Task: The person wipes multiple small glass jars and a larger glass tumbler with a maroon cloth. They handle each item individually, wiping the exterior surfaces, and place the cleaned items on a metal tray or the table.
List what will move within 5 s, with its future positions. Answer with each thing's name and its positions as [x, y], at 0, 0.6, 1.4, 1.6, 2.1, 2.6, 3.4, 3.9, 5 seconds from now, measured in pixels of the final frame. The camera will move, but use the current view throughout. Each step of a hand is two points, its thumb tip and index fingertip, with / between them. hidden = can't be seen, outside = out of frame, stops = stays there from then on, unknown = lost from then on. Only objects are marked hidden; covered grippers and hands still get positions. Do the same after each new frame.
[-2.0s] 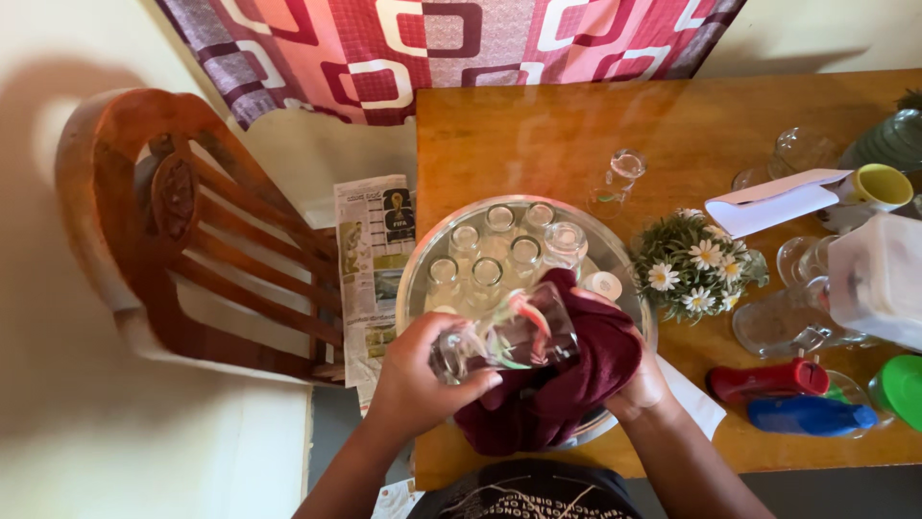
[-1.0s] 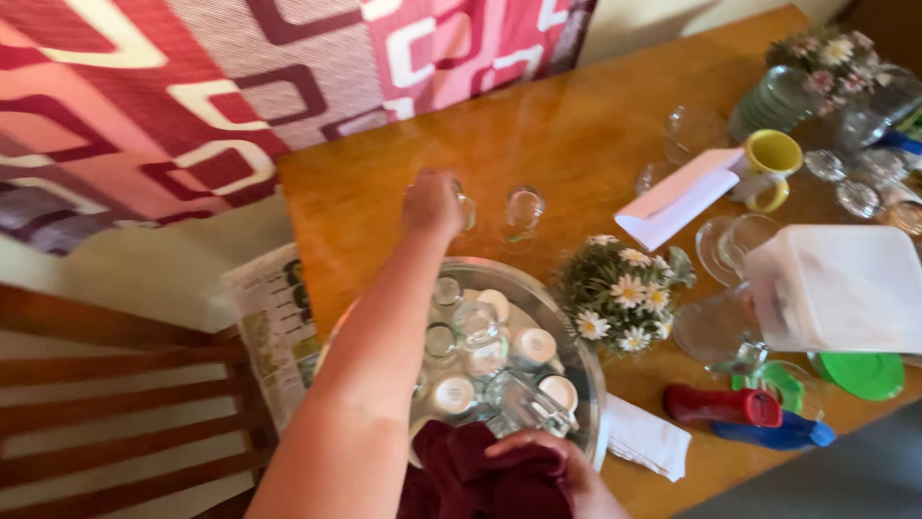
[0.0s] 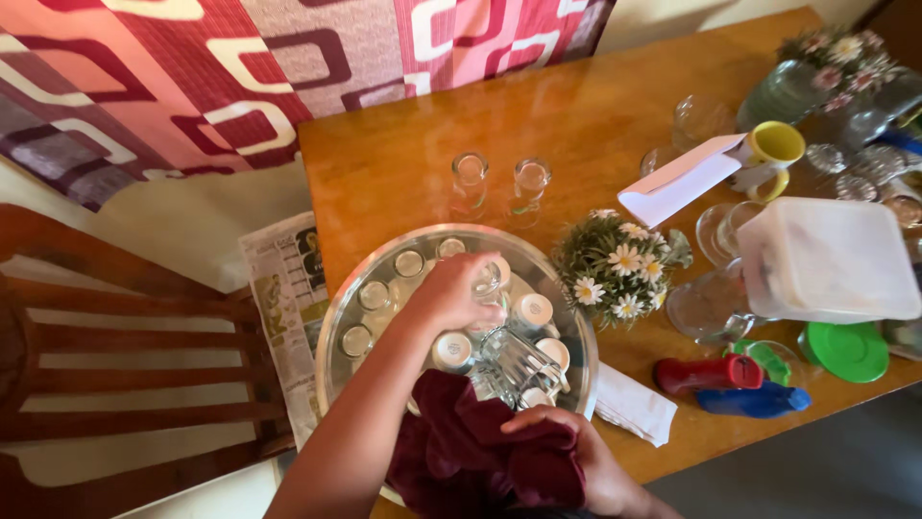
maroon cloth: [478, 450] [485, 467] [490, 455] [466, 475] [469, 472] [477, 511] [466, 517] [444, 426] outside
clear glass with flower print: [487, 285] [477, 292] [452, 447] [408, 486] [424, 456] [457, 430] [405, 470] [491, 513] [396, 463]
left hand: [497, 317]/[494, 255] [491, 292]/[475, 246] outside/[424, 518] [370, 466]/[366, 461] [378, 452]/[383, 442] [413, 442]/[437, 421] outside/[406, 359] outside/[420, 483] [371, 375]/[379, 372]
right hand: [521, 468]/[508, 431] [548, 435]/[526, 409] [505, 394]/[481, 381] [464, 438]/[454, 422] [459, 448]/[466, 409] [505, 433]/[433, 408] [442, 493]/[425, 426] [474, 412]/[457, 392] [431, 483]/[412, 479]

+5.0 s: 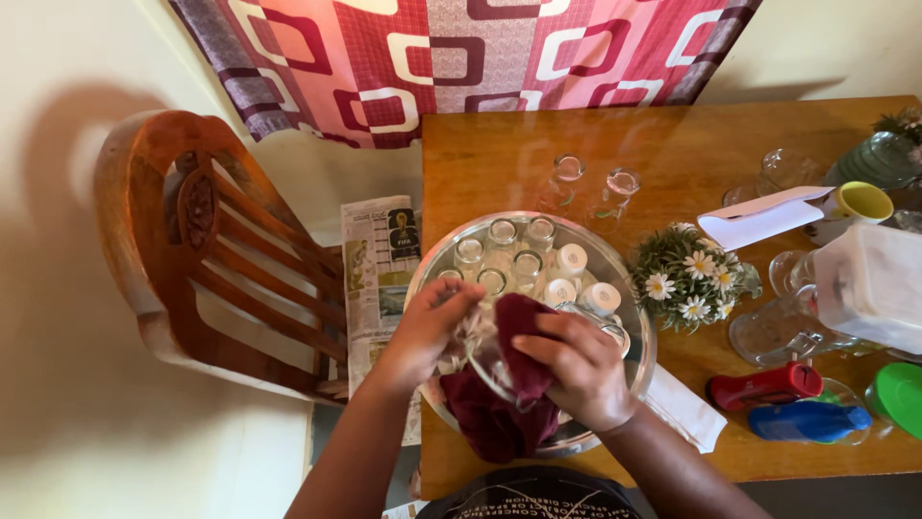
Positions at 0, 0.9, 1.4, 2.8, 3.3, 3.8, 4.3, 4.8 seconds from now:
maroon cloth: [511, 386] [518, 382] [523, 377] [532, 358] [545, 331] [548, 334] [573, 352] [626, 414]
clear glass with flower print: [493, 343] [486, 338] [522, 327] [503, 285] [509, 172] [515, 179] stops
ribbed glass tumbler: hidden hidden hidden hidden hidden hidden [527, 304] [525, 339]
left hand: [475, 285]/[475, 292] [459, 272]/[481, 289] [503, 333]/[480, 279] [518, 292]/[490, 258] [520, 171]/[512, 147] [522, 192]/[527, 152] [451, 257]/[438, 234] [513, 371]/[502, 319]
right hand: [520, 360]/[518, 336] [529, 354]/[532, 324] [557, 315]/[553, 284] [562, 313]/[563, 274] [564, 324]/[570, 292] [567, 336]/[571, 308] [586, 338]/[555, 316] [640, 391]/[595, 355]

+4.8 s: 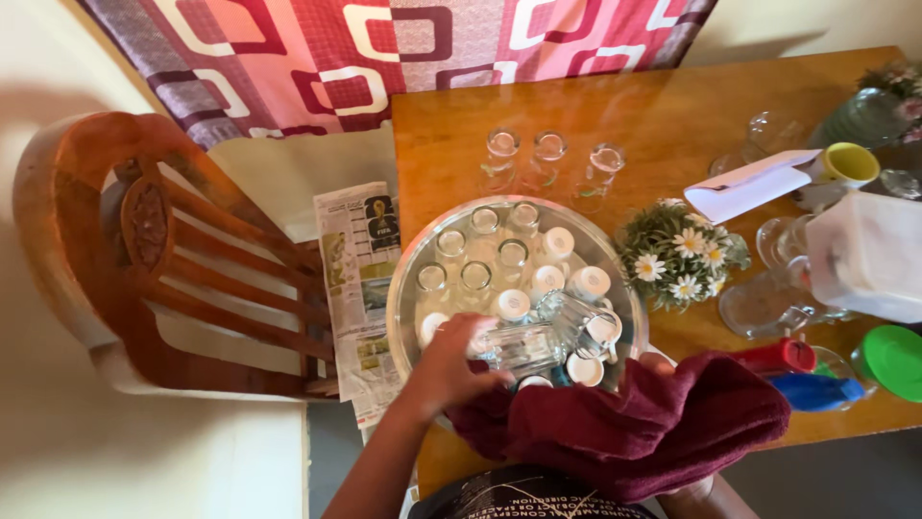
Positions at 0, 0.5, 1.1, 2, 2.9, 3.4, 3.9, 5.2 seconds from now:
maroon cloth: [627, 425] [625, 427] [500, 374] [571, 332] [506, 377] [516, 393] [529, 396] [498, 418]
ribbed glass tumbler: [516, 347] [511, 341] [458, 351] [461, 373] [472, 367] [470, 370] [474, 398] [515, 354]
left hand: [505, 374]/[491, 320] [526, 366]/[506, 324] [479, 354]/[455, 306] [505, 392]/[455, 321] [476, 349]/[462, 308] [493, 367]/[472, 299] [457, 356]/[500, 314] [537, 388]/[508, 281]
right hand: [641, 401]/[590, 361] [623, 414]/[578, 371] [536, 385]/[522, 308] [605, 284]/[558, 256] [490, 357]/[500, 275] [514, 368]/[487, 321] [519, 360]/[489, 329] [515, 326]/[522, 283]

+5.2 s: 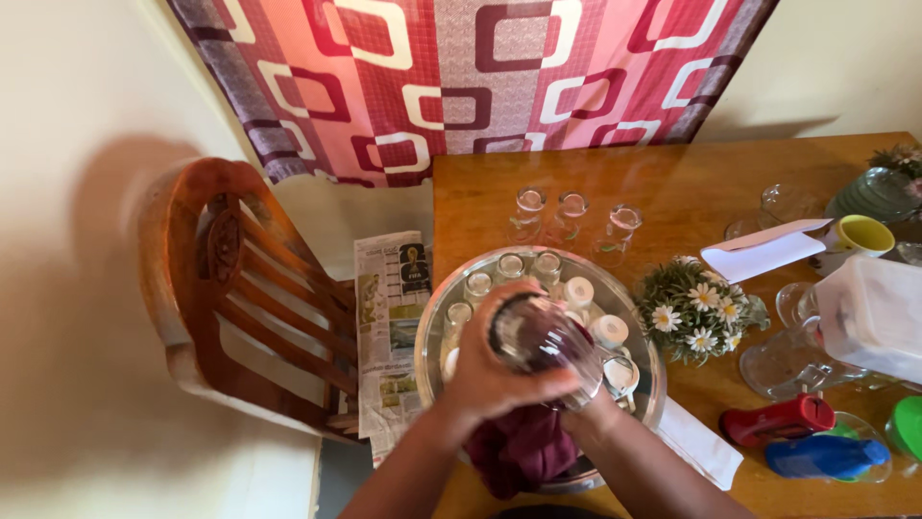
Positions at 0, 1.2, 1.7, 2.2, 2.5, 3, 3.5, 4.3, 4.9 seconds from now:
maroon cloth: [524, 430] [547, 423] [547, 410] [544, 411] [575, 398] [544, 417] [547, 395] [539, 406] [523, 415]
ribbed glass tumbler: [545, 346] [553, 361] [542, 355] [535, 351] [569, 385] [521, 374] [438, 323] [510, 345] [490, 353]
left hand: [563, 380]/[539, 292] [553, 382]/[534, 303] [529, 335]/[528, 307] [512, 332]/[514, 299] [583, 436]/[568, 332] [527, 358]/[510, 315] [444, 328]/[406, 275] [515, 367]/[478, 302] [451, 313]/[483, 330]
right hand: [541, 345]/[548, 308] [557, 337]/[558, 319] [573, 336]/[576, 320] [567, 361]/[568, 328] [603, 360]/[584, 323] [544, 365]/[543, 330] [577, 332]/[551, 328] [559, 356]/[541, 329] [532, 401]/[513, 366]

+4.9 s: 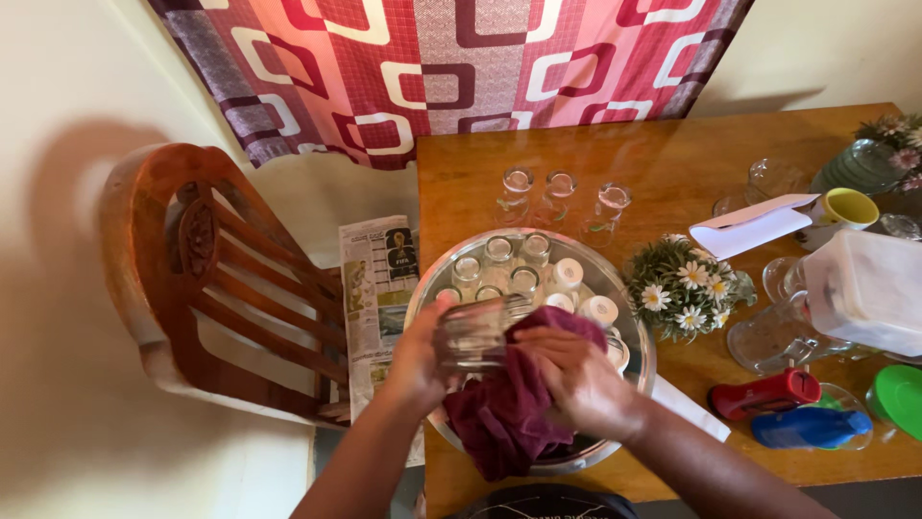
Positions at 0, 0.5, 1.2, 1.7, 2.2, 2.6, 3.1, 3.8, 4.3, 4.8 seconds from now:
maroon cloth: [516, 396] [543, 381] [525, 402] [519, 413] [504, 420] [526, 413] [516, 414] [559, 389] [571, 387] [575, 385]
ribbed glass tumbler: [483, 334] [459, 350] [473, 384] [481, 373] [503, 381] [501, 353] [525, 350] [468, 326] [463, 335] [464, 341]
left hand: [442, 293]/[475, 310] [416, 315]/[451, 327] [440, 348]/[462, 353] [443, 342]/[459, 353] [494, 348]/[487, 348] [482, 334]/[482, 319] [519, 336]/[515, 313] [447, 320]/[447, 291] [433, 323]/[440, 296] [433, 327]/[442, 301]
right hand: [525, 383]/[506, 348] [588, 307]/[592, 267] [531, 372]/[538, 311] [520, 380]/[525, 351] [510, 424]/[468, 390] [581, 424]/[510, 348] [559, 435]/[500, 349] [624, 393]/[558, 336] [631, 390]/[569, 334] [653, 400]/[578, 327]

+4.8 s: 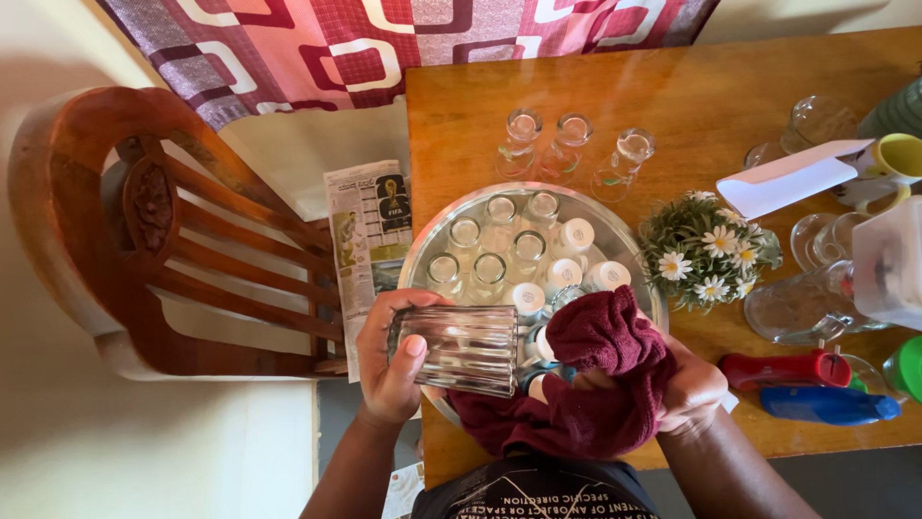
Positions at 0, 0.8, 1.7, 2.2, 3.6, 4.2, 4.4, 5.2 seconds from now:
maroon cloth: [583, 386] [584, 388] [585, 387] [585, 385] [537, 348] [548, 325] [551, 321] [539, 355]
ribbed glass tumbler: [455, 349] [454, 352] [456, 351] [456, 351] [430, 226] [462, 157] [464, 155] [468, 136]
left hand: [417, 338]/[428, 299] [415, 342]/[427, 301] [419, 342]/[429, 300] [419, 342]/[429, 300] [441, 243]/[396, 202] [478, 175]/[467, 136] [480, 177]/[469, 142] [485, 272]/[476, 247]
right hand: [673, 406]/[587, 319] [683, 410]/[588, 317] [683, 410]/[598, 313] [684, 411]/[598, 313] [568, 317]/[580, 245] [568, 327]/[574, 268] [568, 328]/[579, 269] [594, 390]/[619, 353]

